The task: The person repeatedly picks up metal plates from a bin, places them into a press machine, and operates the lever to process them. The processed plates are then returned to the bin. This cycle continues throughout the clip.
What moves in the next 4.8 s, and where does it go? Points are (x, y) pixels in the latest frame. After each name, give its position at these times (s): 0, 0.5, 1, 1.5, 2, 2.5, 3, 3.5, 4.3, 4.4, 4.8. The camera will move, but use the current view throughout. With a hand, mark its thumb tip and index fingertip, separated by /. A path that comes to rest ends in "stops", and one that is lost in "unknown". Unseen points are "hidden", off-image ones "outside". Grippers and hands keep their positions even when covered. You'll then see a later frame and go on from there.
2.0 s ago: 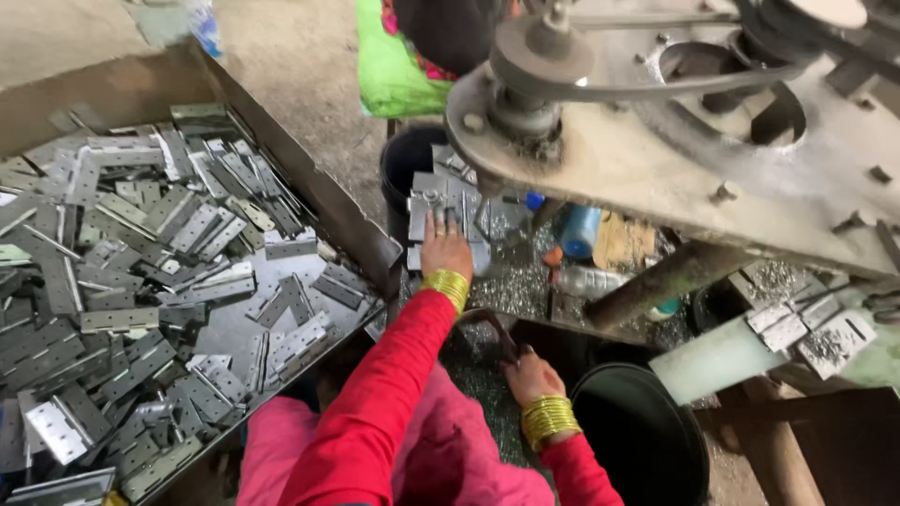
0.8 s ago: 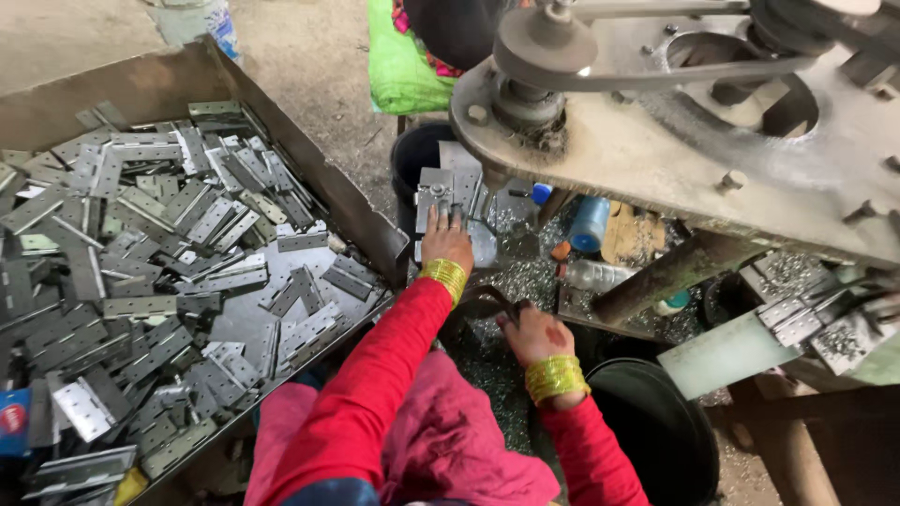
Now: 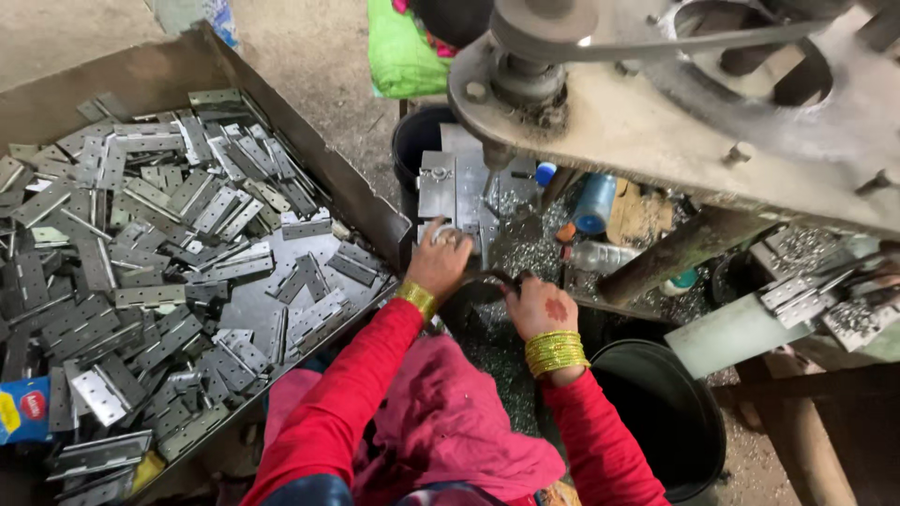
curved metal press lever: (503, 281) (501, 278) (505, 285) (511, 319) (513, 310) (517, 303) (517, 312) (509, 288) (494, 283) (495, 281) (512, 287)
steel hinge plate: (456, 236) (463, 220) (473, 224) (468, 216) (467, 196) (468, 190) (469, 180) (416, 272) hidden hidden hidden
steel hinge plate: (318, 315) (318, 315) (318, 315) (318, 315) (318, 315) (318, 315) (318, 315) (318, 315) (329, 278) (393, 249) (479, 225)
left hand: (474, 259)/(467, 236) (466, 241)/(467, 227) (485, 244)/(475, 229) (477, 241)/(471, 229) (478, 225)/(472, 222) (480, 228)/(470, 212) (483, 210)/(475, 205) (407, 288)/(406, 282) (347, 285)/(335, 275) (396, 270)/(393, 257) (490, 261)/(485, 255)
right hand: (506, 288)/(527, 295) (503, 288)/(525, 290) (504, 304)/(526, 298) (516, 345)/(528, 344) (515, 339)/(533, 332) (519, 339)/(532, 333) (522, 340)/(539, 335) (527, 327)/(554, 328) (508, 293)/(529, 293) (512, 299)/(531, 301) (505, 307)/(531, 287)

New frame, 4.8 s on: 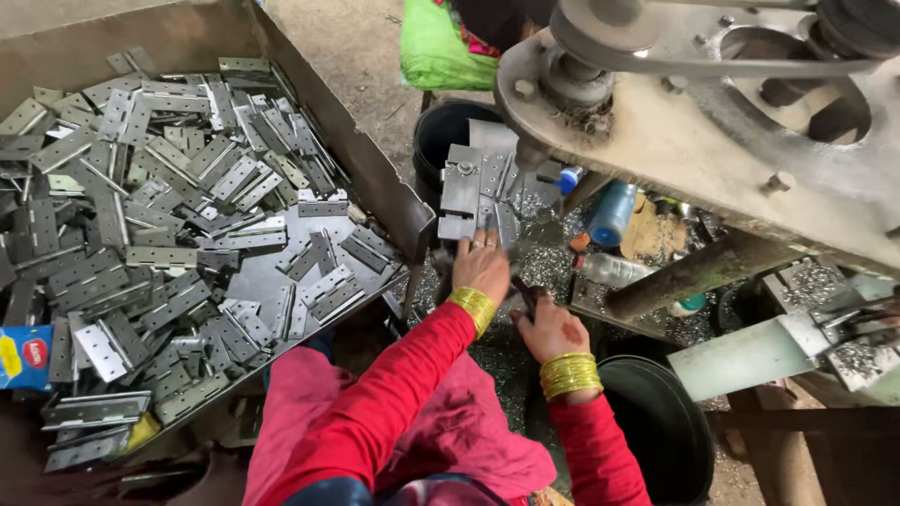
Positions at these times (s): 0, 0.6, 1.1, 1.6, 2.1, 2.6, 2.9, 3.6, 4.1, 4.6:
curved metal press lever: (523, 291) (518, 327) (519, 327) (519, 319) (521, 309) (520, 291) (520, 294) (515, 291) (519, 299) (519, 298)
steel hinge plate: (496, 225) (488, 214) (481, 198) (480, 180) (482, 173) (481, 165) (494, 227) (490, 228) (491, 218) (491, 210)
left hand: (503, 262)/(499, 256) (492, 248)/(487, 244) (497, 230)/(491, 221) (493, 217)/(489, 206) (492, 213)/(489, 193) (496, 211)/(495, 183) (486, 268)/(481, 243) (494, 255)/(483, 232) (503, 252)/(479, 243) (501, 232)/(487, 221)
right hand: (515, 310)/(542, 293) (511, 355)/(527, 351) (517, 348)/(535, 344) (518, 348)/(532, 344) (521, 340)/(541, 338) (521, 313)/(543, 304) (518, 316)/(539, 312) (514, 314)/(536, 306) (515, 319)/(537, 309) (517, 320)/(539, 306)

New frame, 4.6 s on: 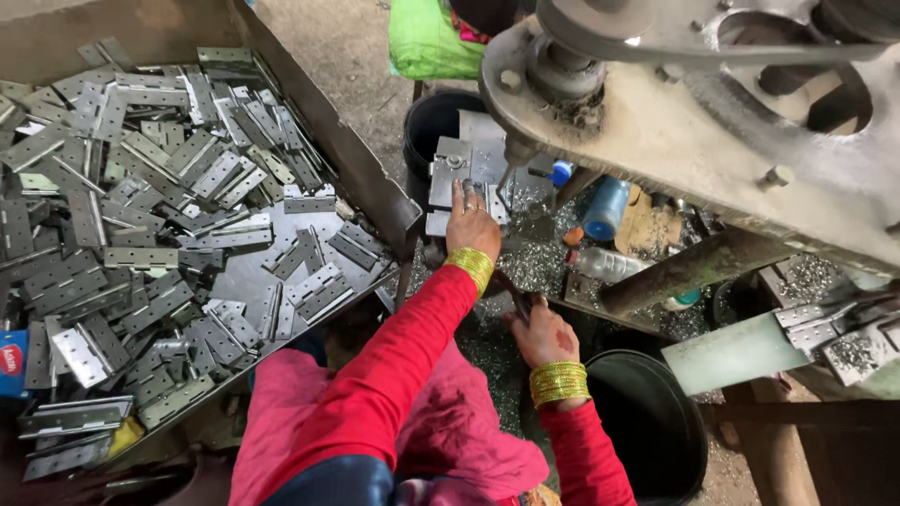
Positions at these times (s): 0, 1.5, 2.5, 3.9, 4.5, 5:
curved metal press lever: (513, 292) (515, 294) (510, 326) (504, 267) (507, 275) (511, 279)
steel hinge plate: (484, 202) (482, 176) (485, 171) hidden hidden hidden
steel hinge plate: (312, 285) (312, 285) (312, 285) (361, 233) (421, 197) (479, 212)
left hand: (494, 225)/(480, 214) (491, 211)/(480, 206) (493, 203)/(485, 193) (364, 243)/(349, 227) (434, 227)/(439, 217) (490, 237)/(478, 220)
right hand: (511, 315)/(534, 301) (514, 332)/(535, 326) (512, 353)/(527, 348) (518, 294)/(534, 294) (513, 298)/(527, 298) (504, 305)/(530, 290)

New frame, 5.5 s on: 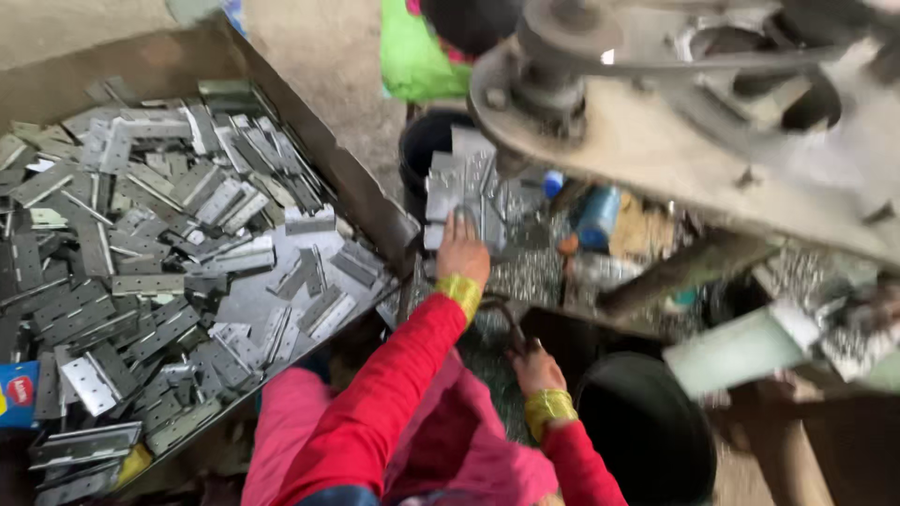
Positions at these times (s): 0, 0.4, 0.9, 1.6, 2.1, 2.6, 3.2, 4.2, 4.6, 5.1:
curved metal press lever: (510, 322) (509, 334) (510, 330) (512, 332) (509, 291) (511, 292) (511, 296) (514, 305) stops
steel hinge plate: (474, 221) (473, 216) (473, 203) (468, 176) (474, 214) (495, 201) (478, 214) (473, 192) (473, 191) (475, 180)
left hand: (482, 247)/(472, 238) (481, 246)/(468, 230) (489, 232)/(475, 220) (480, 213)/(473, 199) (472, 250)/(468, 233) (503, 236)/(501, 233) (491, 236)/(476, 230) (486, 222)/(474, 217) stops
right hand: (510, 350)/(527, 345) (505, 360)/(524, 351) (509, 353)/(527, 348) (509, 355)/(528, 352) (512, 317)/(532, 316) (511, 313)/(530, 310) (505, 323)/(532, 309) (517, 342)/(535, 341) (516, 347)/(534, 345) (518, 342)/(540, 336)

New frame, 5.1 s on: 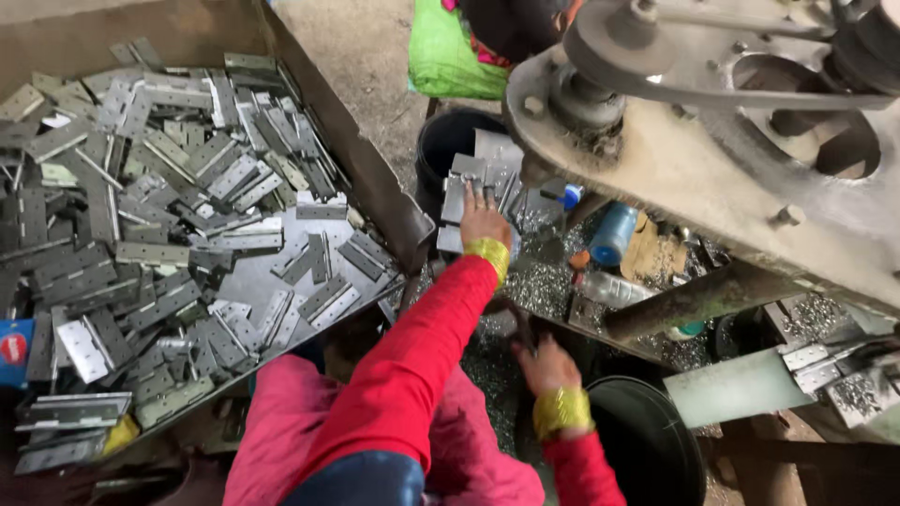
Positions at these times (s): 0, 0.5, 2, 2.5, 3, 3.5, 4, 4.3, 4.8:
curved metal press lever: (519, 316) (520, 313) (514, 284) (512, 294) (515, 302) (517, 305) (511, 341) (516, 315) (516, 316)
steel hinge plate: (329, 302) (329, 302) (334, 295) (352, 287) (493, 239) (499, 238) (497, 223) (490, 209) (491, 199)
left hand: (501, 229)/(493, 216) (500, 221)/(493, 201) (326, 297)/(326, 288) (361, 291)/(359, 285) (486, 257)/(484, 240) (506, 269)/(493, 262) (505, 253)/(488, 243) (501, 244)/(489, 236) (496, 226)/(488, 212)
right hand: (518, 352)/(541, 348) (519, 348)/(538, 351) (536, 302)/(559, 313) (524, 321)/(546, 324) (516, 329)/(538, 333) (509, 339)/(537, 320) (507, 365)/(527, 359) (517, 350)/(536, 349) (516, 357)/(532, 352)

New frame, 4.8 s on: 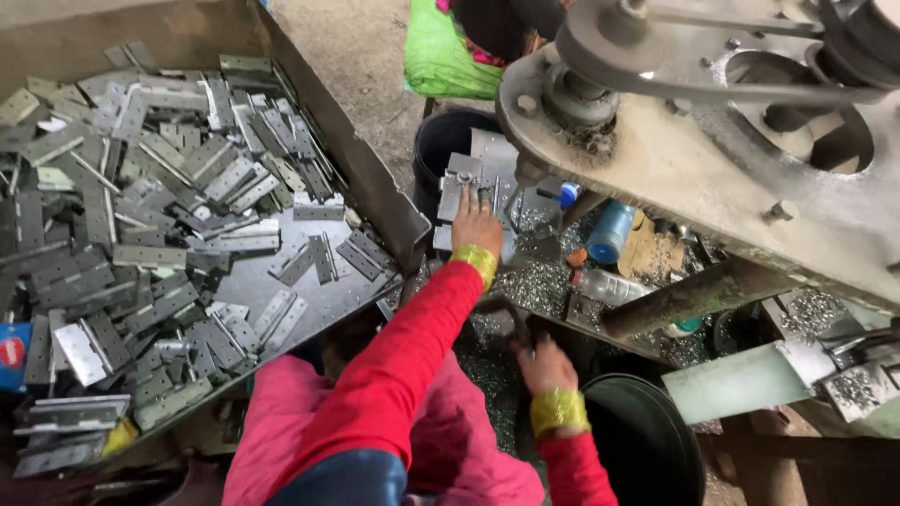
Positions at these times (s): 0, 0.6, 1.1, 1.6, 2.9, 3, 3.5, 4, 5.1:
curved metal press lever: (515, 313) (512, 342) (510, 294) (509, 292) (512, 322) (519, 314) (517, 316) (514, 329) (508, 297)
steel hinge plate: (487, 197) (484, 187) (468, 198) (490, 243) (485, 219) (487, 206) (488, 194) (488, 184) hidden
left hand: (492, 224)/(484, 210) (494, 216)/(490, 199) (477, 229)/(481, 208) (476, 273)/(479, 253) (489, 241)/(485, 238) (493, 239)/(489, 237) (493, 229)/(486, 222) (495, 225)/(488, 207) (324, 251)/(321, 245)
right hand: (515, 354)/(532, 350) (502, 369)/(520, 367) (515, 329)/(534, 324) (516, 325)/(533, 322) (513, 353)/(529, 350) (515, 348)/(534, 347) (514, 352)/(531, 351) (516, 358)/(531, 357) (540, 292)/(565, 296)

